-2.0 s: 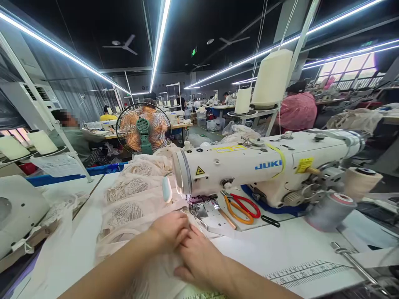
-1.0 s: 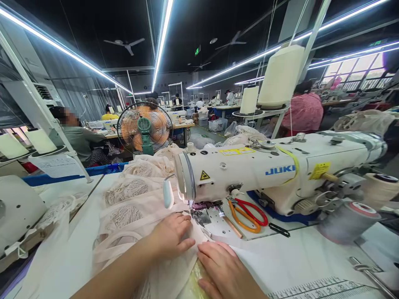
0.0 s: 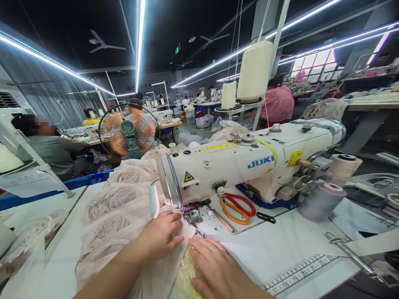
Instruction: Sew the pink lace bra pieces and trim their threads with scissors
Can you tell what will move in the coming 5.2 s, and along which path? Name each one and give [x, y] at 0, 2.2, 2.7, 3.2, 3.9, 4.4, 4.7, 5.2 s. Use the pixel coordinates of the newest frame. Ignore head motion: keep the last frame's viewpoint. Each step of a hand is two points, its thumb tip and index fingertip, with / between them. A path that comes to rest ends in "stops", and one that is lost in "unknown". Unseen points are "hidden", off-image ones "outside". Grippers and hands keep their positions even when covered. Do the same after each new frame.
pink lace bra piece: [118, 262] [120, 232] [115, 209] stops
pink lace bra piece: hidden hidden hidden outside [108, 263] [110, 256] stops
left hand: [182, 239]/[184, 227] [122, 284]/[129, 254] unknown

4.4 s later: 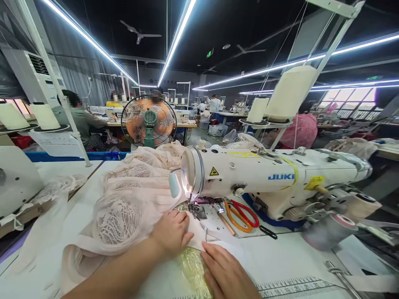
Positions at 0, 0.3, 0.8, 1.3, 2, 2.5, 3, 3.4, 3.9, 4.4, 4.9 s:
pink lace bra piece: [123, 221] [124, 221] [124, 218] [127, 219] [127, 213] [126, 204] [131, 217] [131, 217] hidden hidden hidden
pink lace bra piece: hidden hidden hidden hidden hidden hidden [144, 284] [134, 244] [130, 234] [130, 241] [128, 237]
left hand: [192, 234]/[190, 222] [192, 233]/[191, 223] [187, 227]/[189, 227] [181, 239]/[190, 231] [180, 219]/[184, 215] [131, 231]/[147, 216] [115, 240]/[122, 242] [107, 222]/[109, 232] [185, 209]/[184, 208] unknown
right hand: [211, 270]/[200, 254] [209, 271]/[198, 255] [193, 260]/[188, 240] [205, 266]/[197, 250] [199, 270]/[192, 258] unknown

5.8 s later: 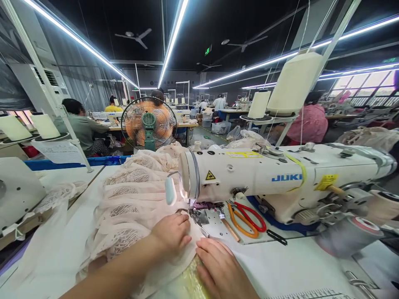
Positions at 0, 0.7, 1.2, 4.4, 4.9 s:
pink lace bra piece: [123, 243] [127, 242] [127, 235] hidden hidden
pink lace bra piece: hidden hidden hidden [124, 262] [117, 246]
left hand: [189, 238]/[191, 225] [189, 253]/[195, 239] [186, 236]/[193, 234] [90, 247]/[109, 232] [187, 273]/[195, 249]
right hand: [204, 264]/[194, 251] [198, 270]/[191, 245] [199, 270]/[192, 243] [199, 259]/[192, 263] [193, 255]/[184, 247]

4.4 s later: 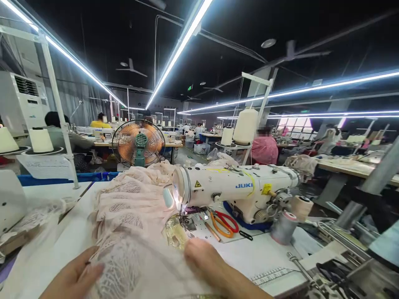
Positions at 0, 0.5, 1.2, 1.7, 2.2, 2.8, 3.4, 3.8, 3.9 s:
pink lace bra piece: [128, 266] [122, 251] [132, 235] [131, 235] [136, 230] [134, 229] stops
left hand: [99, 251]/[113, 240] [184, 268]/[189, 249] [186, 238]/[183, 234] [185, 243]/[184, 231] [184, 240]/[183, 227] [183, 258]/[187, 256] [183, 252]/[187, 252] [182, 248]/[186, 247] [181, 247]/[185, 245]
right hand: [192, 259]/[186, 263] [187, 257]/[178, 252] [197, 287]/[186, 270] [201, 281]/[191, 261] [197, 278]/[190, 260] [193, 281]/[182, 265] [203, 268]/[194, 262] stops

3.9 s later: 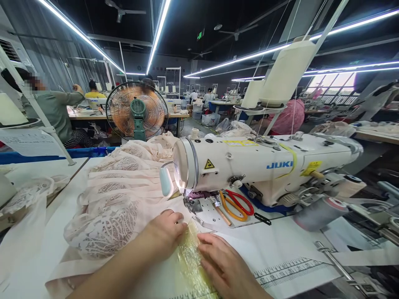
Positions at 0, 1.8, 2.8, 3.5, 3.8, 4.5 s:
pink lace bra piece: [108, 227] [126, 234] hidden hidden hidden hidden
pink lace bra piece: hidden outside [116, 260] [112, 256] [113, 253] [114, 250]
right hand: [207, 260]/[197, 251] outside unknown

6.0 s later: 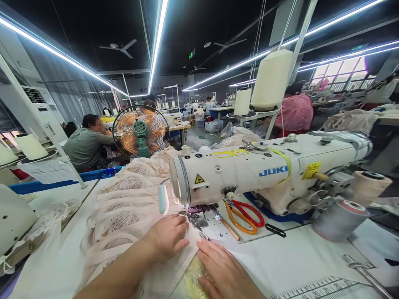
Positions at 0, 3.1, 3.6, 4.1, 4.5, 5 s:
pink lace bra piece: [122, 266] [132, 243] [132, 243] [132, 243] hidden hidden
pink lace bra piece: hidden hidden hidden outside [112, 264] [115, 257]

